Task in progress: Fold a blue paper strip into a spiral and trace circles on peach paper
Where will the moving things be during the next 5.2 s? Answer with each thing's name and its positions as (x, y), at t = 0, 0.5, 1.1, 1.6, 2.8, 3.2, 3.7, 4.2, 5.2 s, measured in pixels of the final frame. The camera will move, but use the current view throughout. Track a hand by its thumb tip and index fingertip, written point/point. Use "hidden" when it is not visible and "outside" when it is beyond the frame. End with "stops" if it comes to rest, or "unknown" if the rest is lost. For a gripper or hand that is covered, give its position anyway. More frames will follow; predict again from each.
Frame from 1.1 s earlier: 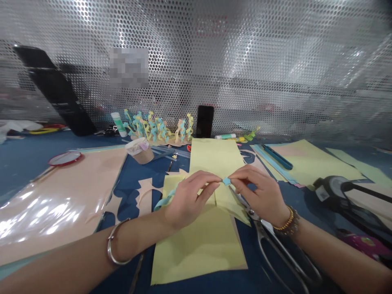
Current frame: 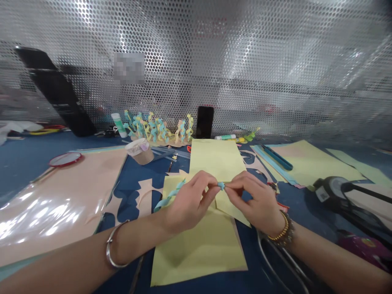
left hand: (217, 189)/(217, 190) (215, 189)/(220, 191) (213, 187)/(218, 190) (214, 189)/(218, 193) (220, 190)/(222, 181) (219, 189)/(223, 183) (220, 187)/(222, 179) (219, 185)/(219, 181) (220, 184)/(218, 180)
right hand: (228, 189)/(227, 192) (227, 187)/(224, 190) (228, 190)/(226, 194) (230, 187)/(227, 188) (229, 185)/(225, 183) (225, 185)/(223, 185) (228, 185)/(224, 184) (229, 181)/(228, 184) (227, 183)/(222, 180)

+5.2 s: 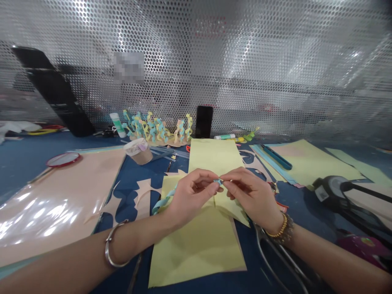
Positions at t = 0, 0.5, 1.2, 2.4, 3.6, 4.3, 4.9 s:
small blue folded paper star: (219, 182) (220, 185) (221, 181) (222, 180) (225, 175) stops
blue and yellow paper spiral with round peach base: (168, 197) (168, 197) (168, 197) (170, 201) (208, 178) (206, 168) (199, 170)
left hand: (219, 184)/(217, 180) (217, 181)/(219, 177) (216, 182)/(217, 178) (157, 197)/(168, 198) (211, 165)/(206, 162) (213, 152)/(213, 153) (198, 134)/(204, 139)
right hand: (226, 183)/(221, 180) (225, 183)/(222, 180) (226, 182)/(224, 182) (226, 180)/(226, 181) (229, 176)/(228, 178) stops

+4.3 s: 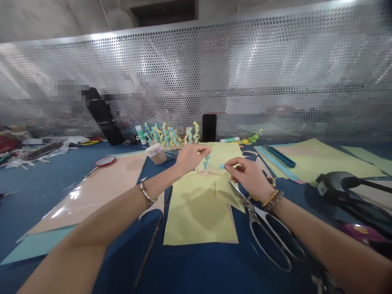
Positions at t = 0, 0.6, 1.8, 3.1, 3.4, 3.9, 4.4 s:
small blue folded paper star: (222, 167) (222, 166) (221, 167) (214, 175) stops
blue and yellow paper spiral with round peach base: (206, 163) (200, 165) (191, 175) stops
yellow hot glue gun: (271, 181) (271, 181) (271, 181) (266, 195) (262, 168) (254, 178) (254, 183)
left hand: (211, 150)/(212, 151) (198, 136)/(205, 141) (196, 166)/(195, 157) (214, 177)/(216, 173) (211, 174)/(212, 170) stops
right hand: (225, 166)/(226, 169) (225, 167)/(226, 169) (224, 168)/(225, 170) (267, 204)/(280, 204) (265, 181)/(264, 175) (251, 182)/(238, 190) (244, 185)/(241, 203)

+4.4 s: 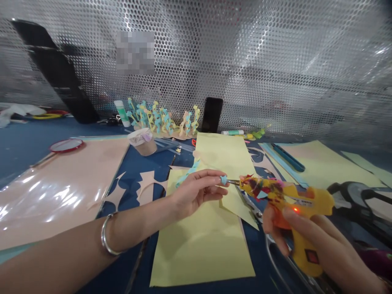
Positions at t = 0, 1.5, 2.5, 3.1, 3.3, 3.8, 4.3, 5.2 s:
small blue folded paper star: (224, 180) (225, 181) (224, 179) (231, 187) (240, 197) (247, 205) (265, 194) (262, 194)
blue and yellow paper spiral with round peach base: (189, 172) (189, 172) (189, 172) (189, 172) (189, 172) (189, 172) (190, 172) (227, 186)
yellow hot glue gun: (295, 206) hidden (318, 194) (293, 206) (293, 206) (293, 206) hidden hidden
left hand: (222, 180)/(224, 176) (222, 180)/(225, 177) (222, 179)/(223, 177) (229, 185)/(231, 180) (237, 194)/(238, 187) (247, 205)/(246, 195) (172, 176)/(187, 182) (234, 170)/(232, 158)

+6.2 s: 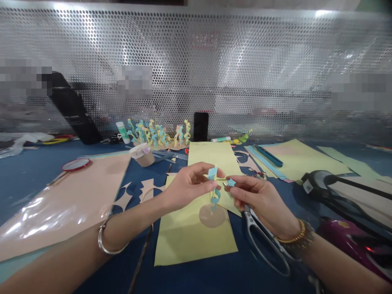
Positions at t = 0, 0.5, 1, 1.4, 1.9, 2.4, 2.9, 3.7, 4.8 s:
blue and yellow paper spiral with round peach base: (215, 196) (217, 201) (218, 208) (220, 210) (222, 212) (222, 213) (214, 192) (212, 193) (210, 198)
left hand: (218, 184)/(219, 174) (221, 188)/(223, 180) (224, 194)/(222, 180) (225, 197)/(224, 181) (227, 200)/(226, 185) (228, 201)/(226, 186) (224, 193)/(225, 183) (217, 181)/(223, 175) (217, 181)/(222, 178)
right hand: (230, 189)/(225, 181) (232, 187)/(228, 180) (237, 185)/(235, 177) (236, 187)/(237, 180) (237, 191)/(238, 183) stops

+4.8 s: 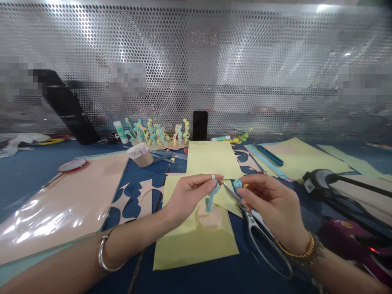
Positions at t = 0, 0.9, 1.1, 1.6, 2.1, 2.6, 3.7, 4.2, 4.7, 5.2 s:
small blue folded paper star: (238, 185) (237, 188) (236, 196) (235, 193) (235, 194) (233, 195) stops
blue and yellow paper spiral with round peach base: (210, 199) (219, 205) (219, 207) (226, 216) (222, 214) (219, 216) stops
left hand: (217, 181)/(222, 179) (224, 191)/(229, 185) (226, 192)/(230, 186) (228, 198)/(229, 194) (228, 199)/(227, 193) (228, 199)/(226, 193) (229, 200)/(227, 196) stops
right hand: (239, 191)/(240, 183) (237, 195)/(238, 186) (236, 205)/(238, 192) (237, 201)/(237, 193) (236, 202)/(237, 195) (237, 203)/(236, 195) (235, 203)/(235, 196) (236, 204)/(235, 199) stops

